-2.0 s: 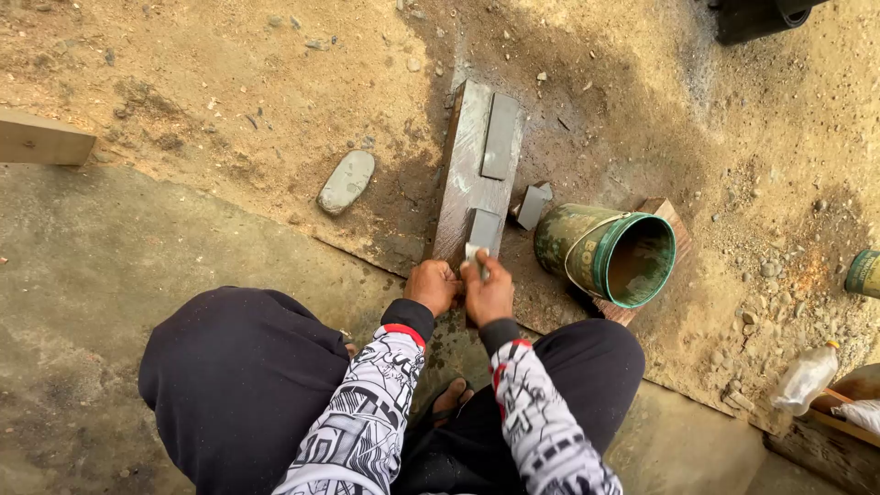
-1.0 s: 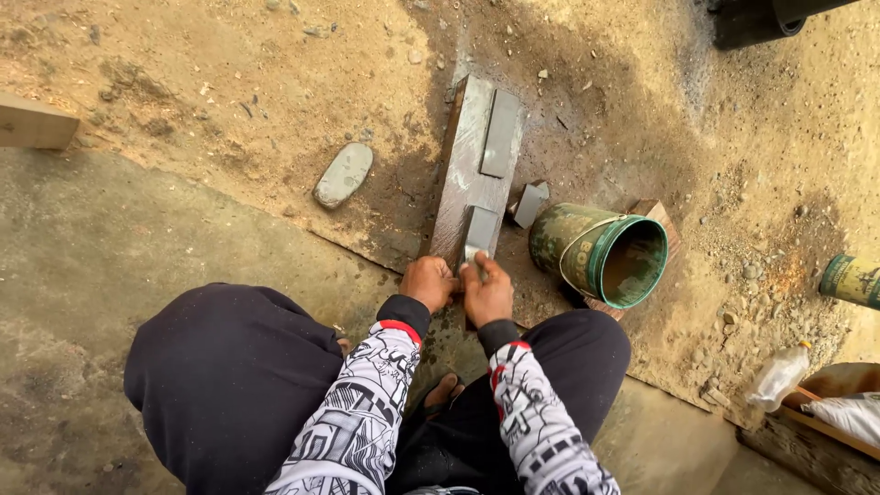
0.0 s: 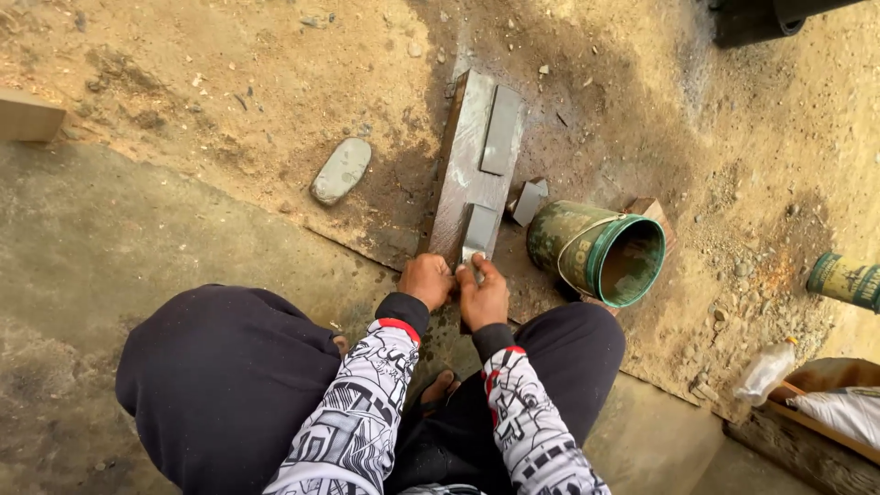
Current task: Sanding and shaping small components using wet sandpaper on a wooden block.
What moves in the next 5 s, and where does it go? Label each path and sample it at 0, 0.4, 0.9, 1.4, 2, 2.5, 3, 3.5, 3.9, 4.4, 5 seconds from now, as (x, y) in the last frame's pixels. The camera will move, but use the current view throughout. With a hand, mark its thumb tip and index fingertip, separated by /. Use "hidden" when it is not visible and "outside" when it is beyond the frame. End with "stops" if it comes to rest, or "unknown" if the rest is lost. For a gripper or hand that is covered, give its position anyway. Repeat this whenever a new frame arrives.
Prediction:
flat rectangular metal blade: (470, 257) (480, 222) (472, 249) (481, 222) (469, 260) (480, 214) (609, 198) (613, 229) (615, 246) (589, 322) (564, 322)
left hand: (458, 277)/(444, 282) (462, 281)/(445, 286) (456, 281)/(440, 285) (462, 281)/(446, 284) (455, 273)/(446, 280) (460, 277)/(445, 281) (466, 279)/(448, 284) (466, 267)/(450, 272) (460, 258)/(445, 274) (606, 331)/(598, 291) (575, 336)/(587, 322)
right hand: (463, 267)/(476, 257) (469, 246)/(481, 240) (465, 258)/(479, 247) (473, 238)/(480, 234) (464, 261)/(478, 254) (468, 238)/(481, 232) (590, 210)/(614, 193) (589, 241)/(595, 238) (617, 249)/(610, 253) (592, 322)/(585, 308) (551, 322)/(545, 308)

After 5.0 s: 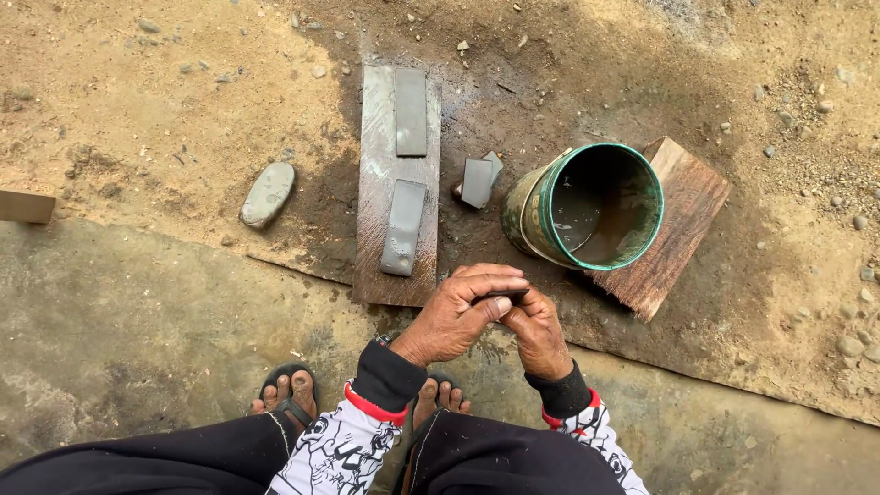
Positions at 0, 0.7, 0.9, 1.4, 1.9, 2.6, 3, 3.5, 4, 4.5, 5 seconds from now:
flat rectangular metal blade: (506, 296) (429, 217) (428, 218) (423, 266) (429, 209) (439, 204) (436, 197) (406, 270) (433, 196) (408, 274) (432, 205)
left hand: (505, 306)/(521, 286) (422, 276)/(391, 240) (419, 282)/(385, 242) (389, 281)/(383, 278) (383, 281)/(376, 287) stops
right hand: (503, 304)/(494, 288) (434, 225)/(430, 197) (424, 233)/(435, 204) (417, 270)/(430, 251) (419, 225)/(435, 209) (431, 204)/(449, 191) (430, 214)/(445, 198) (404, 260)/(418, 239) (425, 208)/(440, 192) (405, 264)/(416, 244) (427, 219)/(445, 206)

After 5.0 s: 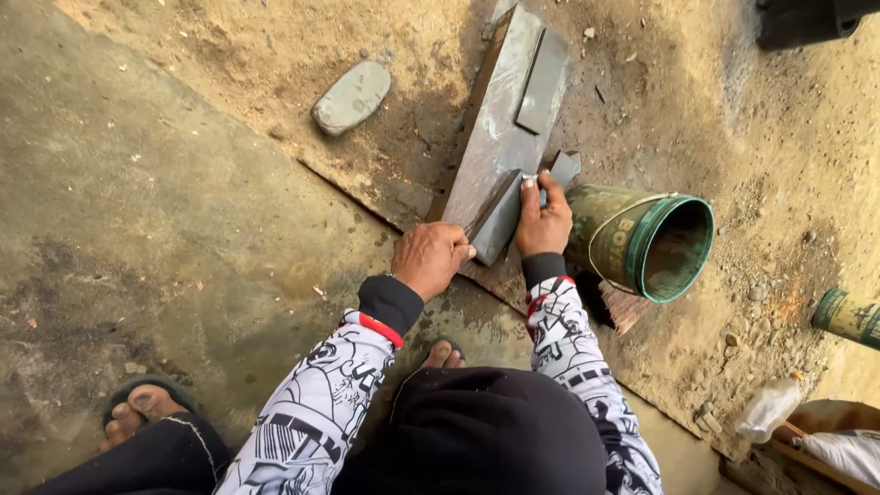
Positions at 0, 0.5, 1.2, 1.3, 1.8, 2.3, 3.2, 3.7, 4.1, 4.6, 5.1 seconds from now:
flat rectangular metal blade: (533, 186) (493, 246) (501, 235) (535, 176) (533, 184) (533, 186) (496, 242) (539, 179) (513, 213) (525, 210) (513, 215)
right hand: (527, 199)/(539, 191) (487, 252)/(501, 233) (496, 238)/(508, 222) (527, 195)/(537, 187) (528, 183)/(542, 172) (522, 199)/(535, 188) (493, 241)/(506, 226) (532, 173)/(544, 168) (508, 217)/(523, 205) (517, 205)/(529, 194) (507, 217)/(521, 205)

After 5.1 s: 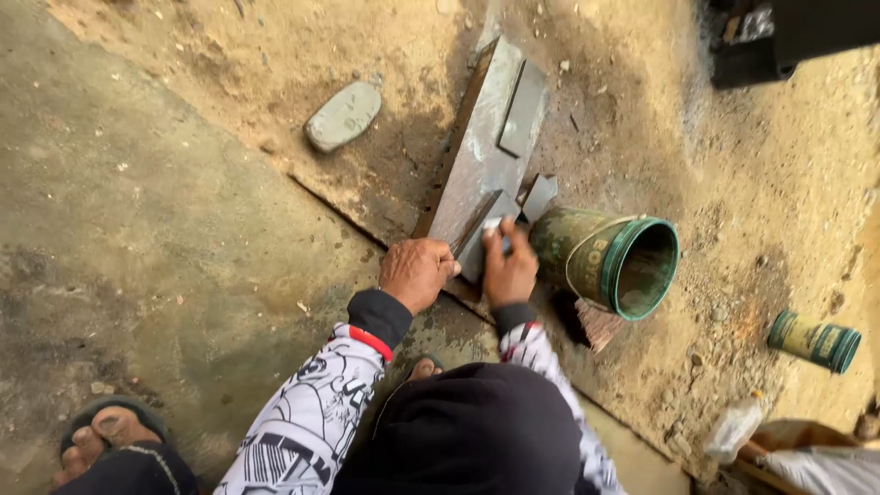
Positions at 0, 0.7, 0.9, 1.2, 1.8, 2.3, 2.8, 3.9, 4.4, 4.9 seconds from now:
flat rectangular metal blade: (496, 230) (485, 247) (523, 198) (566, 250) (504, 237) (497, 241) (501, 241) (499, 237) (494, 250) (512, 201)
left hand: (458, 267)/(443, 268) (458, 265)/(445, 266) (459, 265)/(444, 268) (469, 294)/(440, 269) (487, 308)/(486, 242) (473, 298)/(495, 244) (476, 307)/(499, 242) (482, 324)/(500, 238) (467, 342)/(494, 252) (493, 283)/(513, 200)
right hand: (491, 232)/(504, 221) (480, 250)/(492, 236) (517, 194)/(529, 187) (611, 221)/(578, 222) (501, 241)/(513, 220) (498, 256)/(500, 233) (498, 258)/(502, 236) (498, 254)/(502, 232) (497, 265)/(498, 242) (513, 220)/(517, 199)

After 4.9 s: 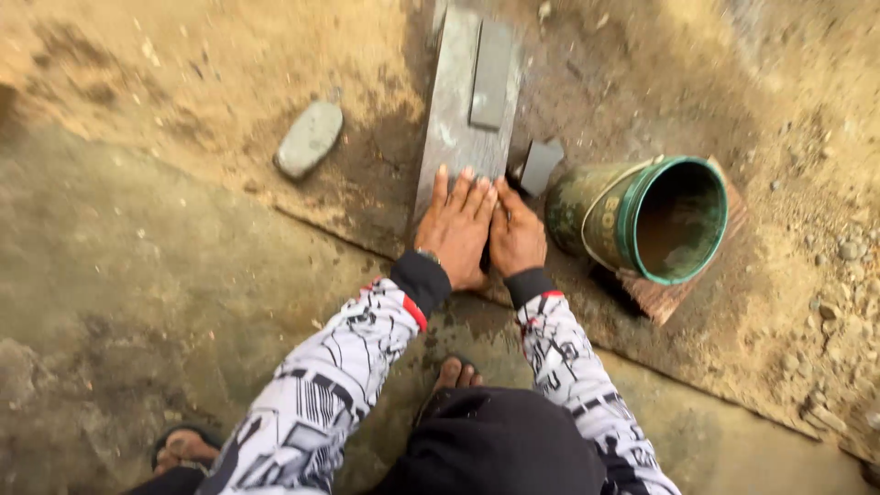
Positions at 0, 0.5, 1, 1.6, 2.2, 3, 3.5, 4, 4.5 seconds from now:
flat rectangular metal blade: (491, 186) (477, 231) (471, 257) (486, 207) (494, 192) (486, 210) (476, 240) (494, 186) (478, 246)
left hand: (487, 276)/(487, 185) (472, 331)/(474, 240) (471, 342)/(470, 250) (472, 295)/(479, 211) (489, 294)/(485, 218) (485, 286)/(484, 208) (461, 332)/(475, 241) (483, 281)/(487, 202) (468, 327)/(477, 235)
right hand: (499, 204)/(500, 181) (485, 254)/(486, 228) (483, 268)/(484, 239) (491, 231)/(493, 201) (491, 235)/(494, 206) (492, 231)/(494, 200) (483, 256)/(485, 225) (493, 220)/(497, 193) (482, 270)/(484, 240)

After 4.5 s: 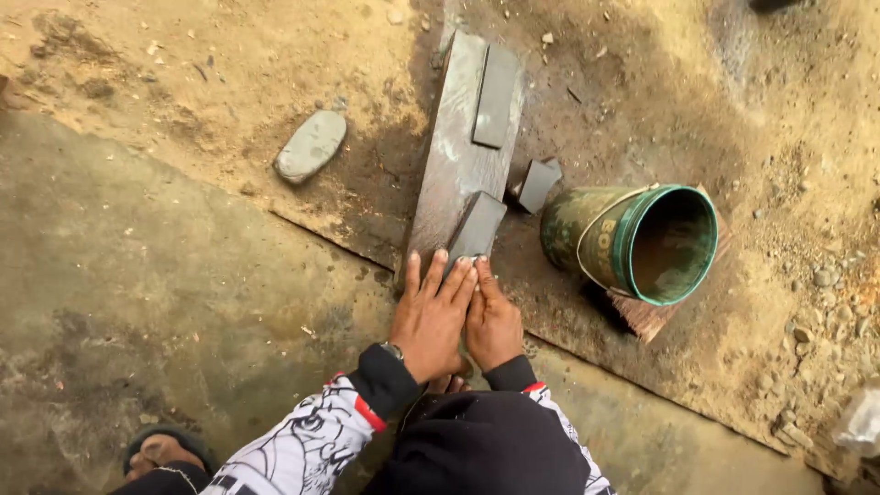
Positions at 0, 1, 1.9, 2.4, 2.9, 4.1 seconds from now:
flat rectangular metal blade: (474, 263) (477, 246) (487, 215) (473, 251) (477, 236) (511, 198)
left hand: (462, 344)/(474, 252) (462, 326)/(475, 246) (466, 301)/(480, 238) (457, 330)/(468, 254) (462, 302)/(474, 233) (485, 274)/(499, 164)
right hand: (477, 287)/(479, 257) (479, 270)/(483, 238) (488, 238)/(493, 210) (477, 274)/(479, 244) (483, 259)/(484, 230) (520, 202)/(525, 177)

